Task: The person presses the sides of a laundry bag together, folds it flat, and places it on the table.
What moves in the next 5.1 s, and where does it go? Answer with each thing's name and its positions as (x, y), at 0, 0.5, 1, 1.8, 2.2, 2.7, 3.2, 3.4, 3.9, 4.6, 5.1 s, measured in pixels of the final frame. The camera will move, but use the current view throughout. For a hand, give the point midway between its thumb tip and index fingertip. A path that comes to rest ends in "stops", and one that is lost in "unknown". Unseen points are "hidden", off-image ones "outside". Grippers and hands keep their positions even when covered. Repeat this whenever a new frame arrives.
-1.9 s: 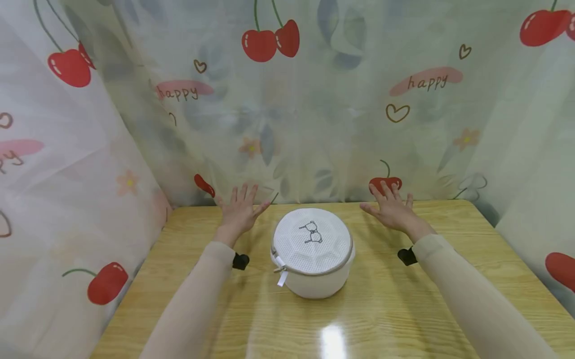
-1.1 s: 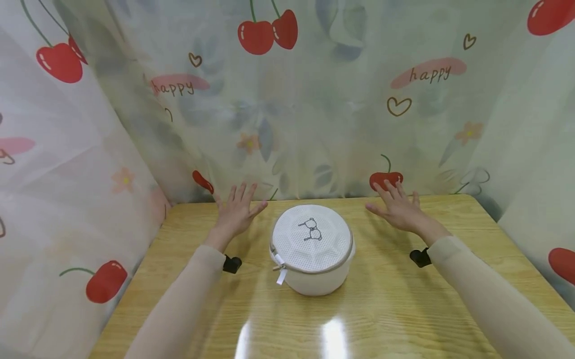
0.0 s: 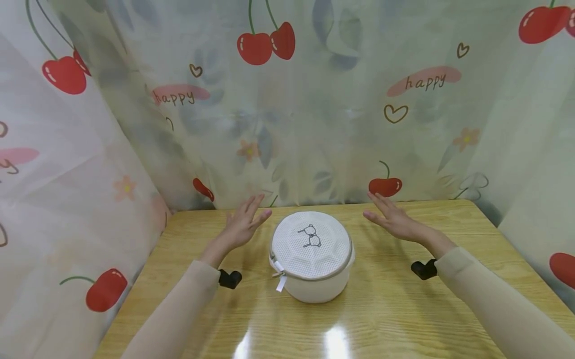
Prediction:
left hand: (268, 201) (267, 202) (268, 206) (270, 213) (272, 219) (271, 227) (280, 231) (283, 229) (298, 235) (304, 220) (313, 229)
right hand: (363, 202) (360, 203) (359, 205) (351, 212) (349, 218) (348, 227) (341, 230) (337, 232) (328, 239) (330, 240) (327, 244)

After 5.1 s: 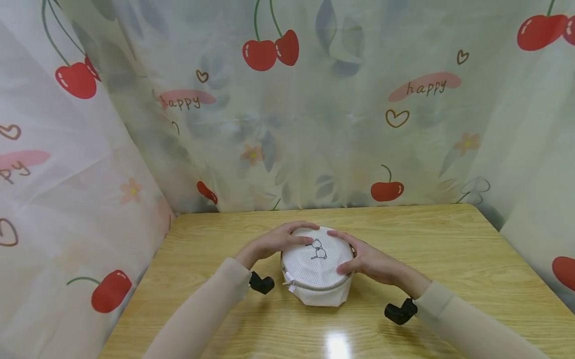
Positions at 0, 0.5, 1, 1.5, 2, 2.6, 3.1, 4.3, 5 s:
right hand: (330, 247) (337, 250) (328, 250) (328, 258) (330, 260) (335, 244) (320, 245) (322, 259) (326, 240)

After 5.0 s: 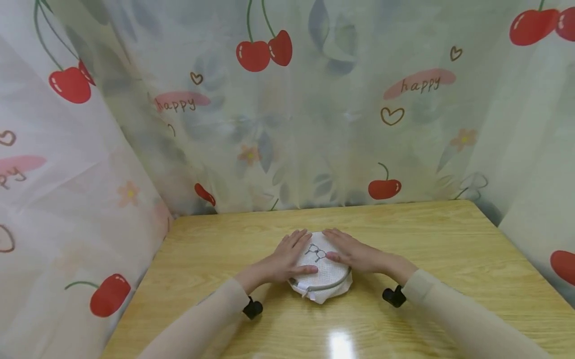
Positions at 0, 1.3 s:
left hand: (313, 248) (334, 286)
right hand: (324, 240) (309, 244)

